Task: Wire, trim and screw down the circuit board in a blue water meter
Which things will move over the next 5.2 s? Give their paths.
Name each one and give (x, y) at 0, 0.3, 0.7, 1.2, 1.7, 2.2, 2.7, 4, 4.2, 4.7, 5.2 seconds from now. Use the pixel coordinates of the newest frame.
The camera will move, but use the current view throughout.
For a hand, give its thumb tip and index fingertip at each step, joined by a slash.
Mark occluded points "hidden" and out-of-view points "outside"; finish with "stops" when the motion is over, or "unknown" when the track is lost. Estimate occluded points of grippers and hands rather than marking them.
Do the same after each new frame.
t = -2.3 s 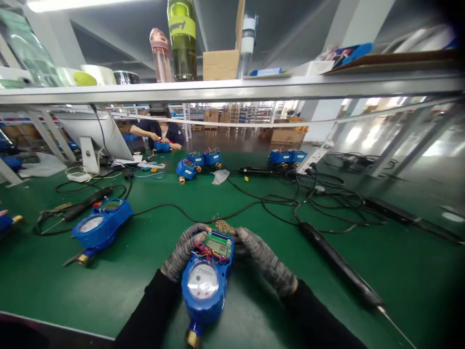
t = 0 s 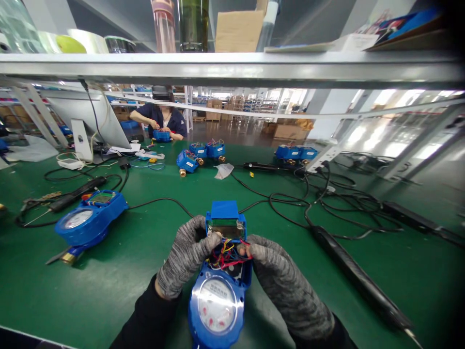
green LCD circuit board in blue tray: (225, 225) (225, 225) (223, 223) (224, 224) (226, 228) (242, 235) (244, 237) (244, 244) (239, 250) (227, 259) (229, 259)
left hand: (223, 236)/(218, 232) (222, 234)/(219, 230) (219, 232)/(218, 220) (220, 232)/(218, 221) (225, 232)/(223, 226) (220, 286)/(218, 232) (215, 237)/(218, 225) (214, 229)/(212, 225) (217, 230)/(213, 227) (225, 229)/(224, 225) (222, 227)/(209, 226)
right hand: (246, 247)/(232, 243) (251, 249)/(257, 269) (252, 242)/(256, 268) (255, 243)/(259, 263) (251, 252)/(258, 221) (242, 254)/(256, 225) (243, 254)/(255, 226) (247, 259)/(253, 229) (245, 266)/(249, 231) (235, 287)/(232, 237) (240, 289)/(236, 238)

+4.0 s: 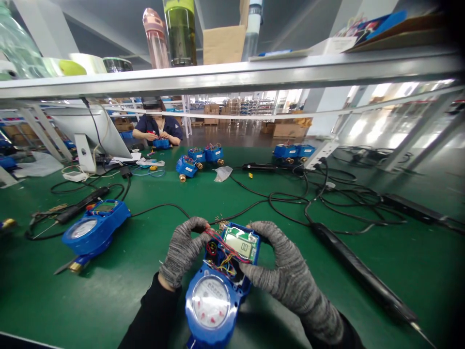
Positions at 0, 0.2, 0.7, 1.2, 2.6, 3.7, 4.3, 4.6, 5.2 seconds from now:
green LCD circuit board in blue tray: (240, 243) (235, 250) (223, 258) (225, 258) (228, 266) (226, 265) (224, 263) (210, 253) (221, 255)
left hand: (212, 231)/(210, 227) (214, 232)/(210, 229) (221, 230)/(221, 226) (219, 228)/(207, 228) (214, 291)/(230, 242) (211, 294)/(220, 240) (208, 290)/(217, 238) (202, 251)/(201, 234) (210, 282)/(215, 237)
right hand: (243, 258)/(247, 228) (242, 265)/(243, 231) (231, 285)/(228, 237) (236, 286)/(232, 239) (235, 244)/(225, 237) (245, 255)/(246, 252) (248, 263)/(245, 258) (242, 271)/(239, 265) (248, 249)/(246, 251)

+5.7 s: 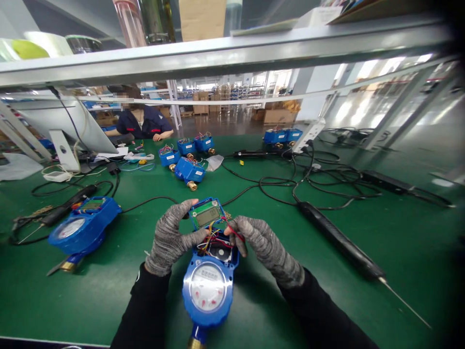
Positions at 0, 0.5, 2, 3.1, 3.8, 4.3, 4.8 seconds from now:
green LCD circuit board in blue tray: (207, 213) (212, 215) (220, 216) (220, 217) (225, 216) (221, 216) (220, 218)
left hand: (205, 230)/(197, 202) (202, 224)/(197, 202) (217, 237)/(222, 228) unknown
right hand: (239, 220)/(226, 236) (230, 231)/(225, 238) (231, 220)/(222, 223) (228, 220)/(219, 217) (235, 238)/(237, 225) (231, 223)/(225, 215) (231, 224)/(226, 210)

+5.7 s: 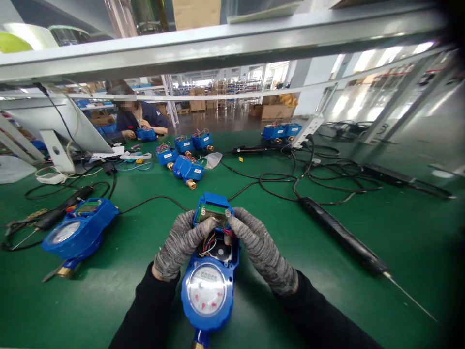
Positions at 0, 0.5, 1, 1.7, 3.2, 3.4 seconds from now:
green LCD circuit board in blue tray: (214, 213) (205, 210) (206, 210) (208, 212) stops
left hand: (219, 221)/(225, 212) (206, 213)/(214, 204) (210, 214)/(215, 206) (208, 214)/(215, 205) stops
right hand: (230, 220)/(223, 213) (230, 235)/(227, 234) (231, 234)/(227, 232) (227, 231)/(225, 232) (239, 226)/(233, 220) (235, 228)/(232, 220)

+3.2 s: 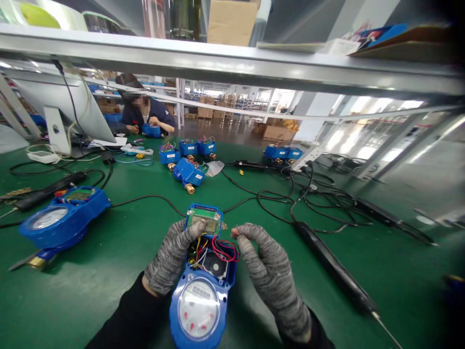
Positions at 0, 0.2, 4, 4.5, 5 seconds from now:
green LCD circuit board in blue tray: (203, 221) (204, 222) (170, 225) stops
red-handled cutting pliers: (27, 259) (27, 259) (27, 259) outside outside
left hand: (207, 222)/(216, 218) (207, 222)/(217, 216) outside outside outside

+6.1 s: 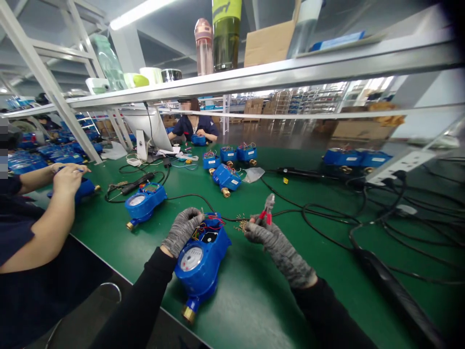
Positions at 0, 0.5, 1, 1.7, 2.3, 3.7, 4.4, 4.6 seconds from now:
green LCD circuit board in blue tray: (211, 219) (228, 215) (218, 213) (214, 211) (215, 211) (213, 215) stops
red-handled cutting pliers: (267, 211) (261, 202) (272, 213) (254, 236) (254, 237) (263, 226) (289, 237) (300, 224)
left hand: (207, 216)/(203, 215) (220, 217)/(215, 209) (216, 209)/(224, 209) (217, 210)/(219, 210) (218, 211)/(221, 208) (214, 211)/(215, 213) stops
right hand: (247, 222)/(251, 223) (235, 212)/(241, 212) (255, 222)/(261, 205) (259, 234)/(257, 220) (260, 235)/(257, 222) (262, 225)/(265, 212) (294, 233)/(298, 233) (302, 227)/(306, 223)

